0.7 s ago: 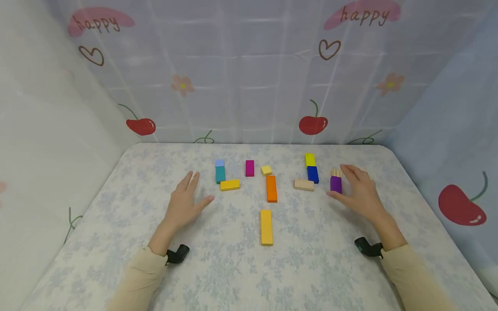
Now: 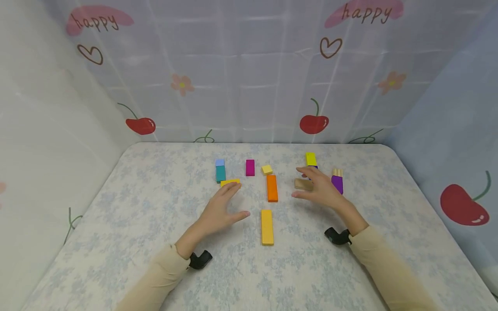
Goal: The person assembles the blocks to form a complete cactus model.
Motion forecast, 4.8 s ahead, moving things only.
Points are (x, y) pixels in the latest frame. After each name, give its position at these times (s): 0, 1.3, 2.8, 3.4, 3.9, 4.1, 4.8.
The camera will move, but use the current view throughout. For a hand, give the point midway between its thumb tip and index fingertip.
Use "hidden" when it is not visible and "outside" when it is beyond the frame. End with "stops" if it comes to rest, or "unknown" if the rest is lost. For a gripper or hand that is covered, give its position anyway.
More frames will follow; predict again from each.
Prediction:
long golden yellow block: (268, 227) (267, 227) (268, 234) (269, 240) stops
long orange block: (272, 188) (272, 188) (269, 197) (269, 205) stops
left hand: (247, 199) (268, 225) (268, 235) (269, 241) (269, 242) unknown
right hand: (296, 182) (276, 186) (272, 196) (271, 205) stops

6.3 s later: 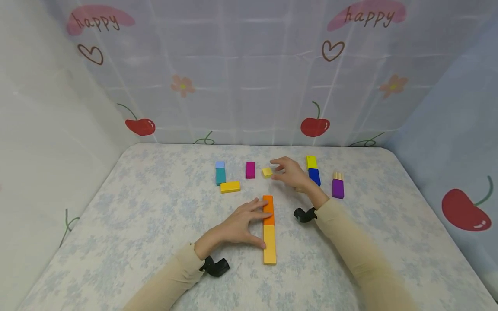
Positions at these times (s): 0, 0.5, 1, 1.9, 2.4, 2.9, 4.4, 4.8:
small pale yellow cube: (267, 172) (267, 172) (267, 172) (268, 177) (269, 185) (267, 189) stops
right hand: (273, 169) (271, 170) (271, 170) (273, 176) (272, 185) (272, 189) stops

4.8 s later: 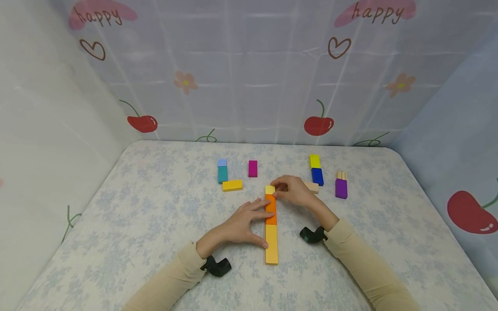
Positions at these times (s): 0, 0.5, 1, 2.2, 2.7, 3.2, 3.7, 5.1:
natural wood block: (312, 187) (312, 187) (312, 187) (308, 186) (307, 187) (305, 187) (293, 192) (287, 204)
right hand: (274, 190) (291, 188) (318, 185) (317, 188) (317, 190) (314, 189) (303, 194) (295, 204)

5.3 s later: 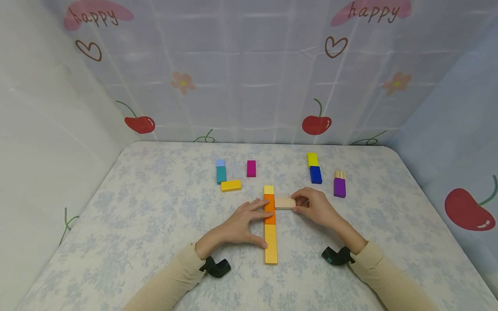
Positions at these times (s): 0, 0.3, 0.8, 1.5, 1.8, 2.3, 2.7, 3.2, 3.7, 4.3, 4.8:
dark blue block: (316, 175) (316, 175) (316, 175) (316, 175) (315, 173) (312, 175) (310, 175) (308, 176) (297, 182) (294, 189) (292, 189)
right hand: (294, 204) (294, 205) (295, 203) (318, 171) (317, 169) (316, 173) (315, 176) (313, 177) (302, 183) (299, 188) (297, 190)

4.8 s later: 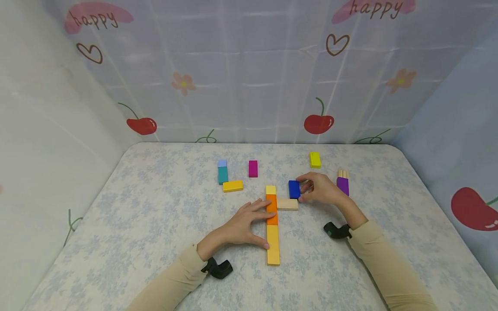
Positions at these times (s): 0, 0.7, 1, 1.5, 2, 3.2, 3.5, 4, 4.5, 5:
bright lemon yellow block: (315, 159) (315, 159) (315, 159) (315, 159) (315, 159) (313, 160) (313, 160) (311, 161) (300, 165) (293, 169)
right hand: (299, 190) (299, 191) (299, 190) (301, 188) (318, 162) (319, 160) (319, 160) (316, 161) (306, 164) (298, 168)

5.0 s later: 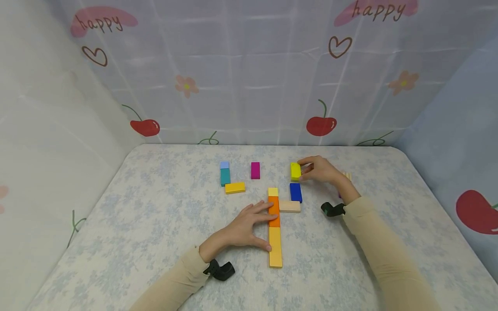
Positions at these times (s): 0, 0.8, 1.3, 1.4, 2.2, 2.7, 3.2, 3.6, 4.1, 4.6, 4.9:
right hand: (300, 170) (298, 174) (299, 174) (299, 174) (298, 175) (301, 172) (300, 187) (296, 196) stops

